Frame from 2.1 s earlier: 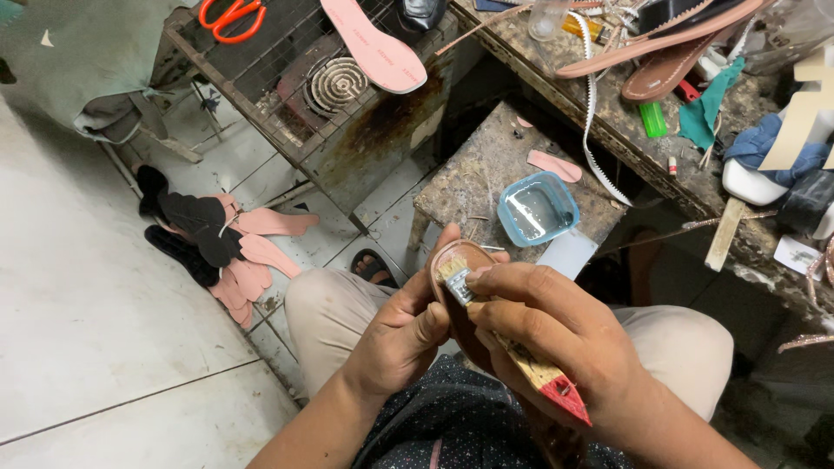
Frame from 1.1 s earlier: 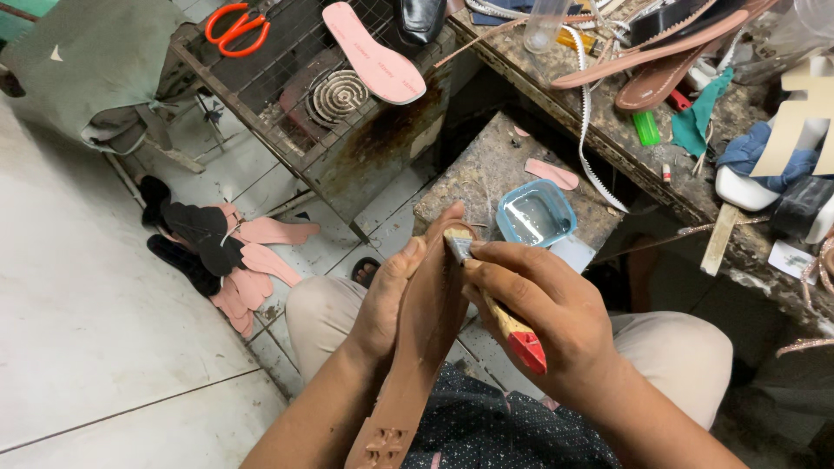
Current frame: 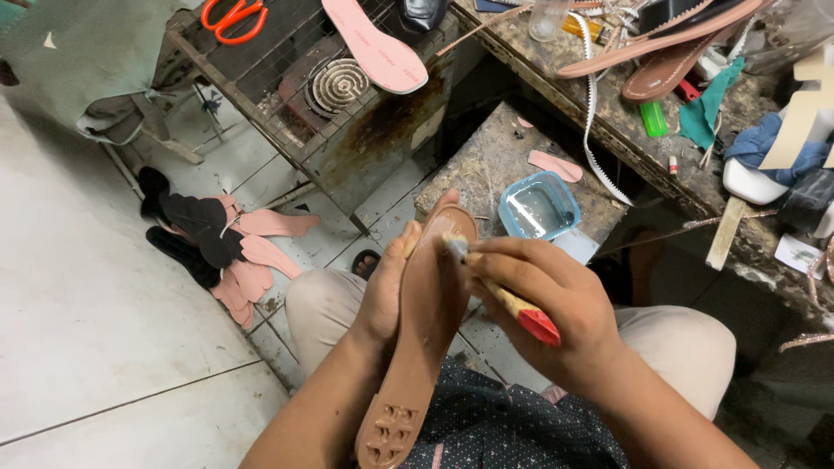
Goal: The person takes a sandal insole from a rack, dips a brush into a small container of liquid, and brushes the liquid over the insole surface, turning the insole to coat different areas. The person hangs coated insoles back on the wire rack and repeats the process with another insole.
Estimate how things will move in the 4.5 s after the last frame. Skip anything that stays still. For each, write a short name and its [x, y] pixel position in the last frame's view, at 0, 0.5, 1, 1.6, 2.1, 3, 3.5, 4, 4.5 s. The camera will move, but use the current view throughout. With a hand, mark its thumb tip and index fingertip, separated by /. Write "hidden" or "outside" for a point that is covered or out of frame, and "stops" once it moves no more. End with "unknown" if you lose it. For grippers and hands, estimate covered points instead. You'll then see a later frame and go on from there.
brown sandal sole: [420, 339] [417, 335] [402, 331] [439, 338] [434, 344] [433, 346] [430, 344] stops
wooden brush with red tip: [506, 294] [558, 207] [569, 198] [572, 269] [546, 276] [540, 285] [530, 297] [516, 315] [507, 328]
left hand: [409, 228]/[453, 200] [384, 271]/[446, 257] [373, 281]/[426, 274] [414, 289]/[453, 241] [411, 300]/[457, 258] [408, 308]/[455, 257] stops
right hand: [466, 299]/[468, 267] [544, 217]/[553, 209] [553, 207]/[562, 200] [528, 273]/[540, 247] [506, 282]/[516, 255] [502, 288]/[513, 262] [491, 301]/[501, 267] [478, 317]/[487, 284] [470, 330]/[479, 295]

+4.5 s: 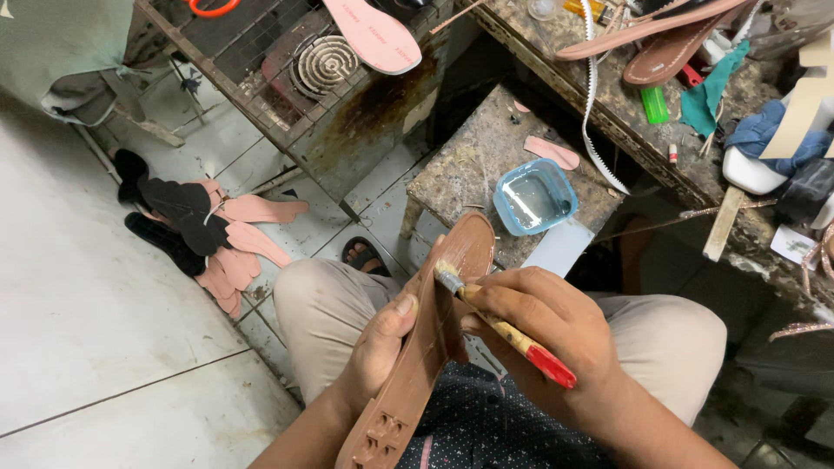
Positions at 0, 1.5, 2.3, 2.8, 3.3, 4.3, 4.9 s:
brown sandal sole: [420, 344] [415, 343] [410, 318] [403, 274] [423, 280] [464, 299] [458, 303]
wooden brush with red tip: [506, 328] [478, 364] [527, 291] [552, 193] [588, 226] [553, 302] [542, 322]
left hand: [406, 301]/[445, 248] [405, 294]/[437, 239] [383, 271]/[429, 257] [370, 285]/[413, 255] [383, 294]/[420, 250] [415, 312]/[458, 265] [414, 311]/[457, 264]
right hand: [467, 329]/[477, 294] [447, 371]/[447, 332] [501, 312]/[493, 290] [535, 204]/[545, 199] [566, 232]/[560, 229] [517, 311]/[521, 275] [509, 330]/[503, 294]

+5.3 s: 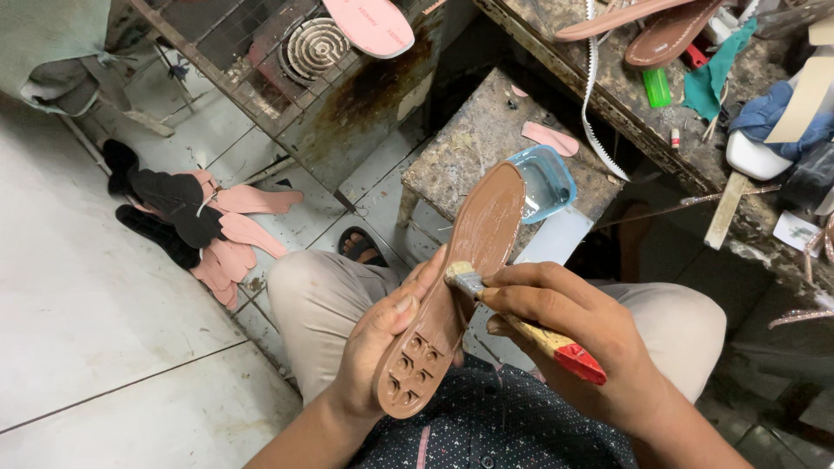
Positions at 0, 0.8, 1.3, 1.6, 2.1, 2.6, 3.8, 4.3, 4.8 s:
brown sandal sole: [451, 294] [458, 278] [458, 279] [456, 277] [455, 276] [456, 276] [455, 253] stops
wooden brush with red tip: [526, 326] [511, 350] [504, 366] [499, 373] [485, 397] [555, 275] [527, 334] [508, 380] [505, 376]
left hand: [405, 302]/[449, 253] [408, 305]/[450, 248] [407, 302]/[452, 245] [409, 297]/[452, 244] [411, 295]/[447, 244] [408, 298]/[449, 248] [413, 278]/[445, 222] [414, 277]/[452, 225] [414, 274]/[450, 227]
right hand: [495, 331]/[489, 294] [484, 350]/[477, 314] [475, 369]/[467, 331] [476, 370]/[458, 340] [474, 402]/[452, 366] [519, 287]/[527, 261] [486, 335]/[491, 306] [473, 367]/[474, 339] [468, 363]/[471, 332]

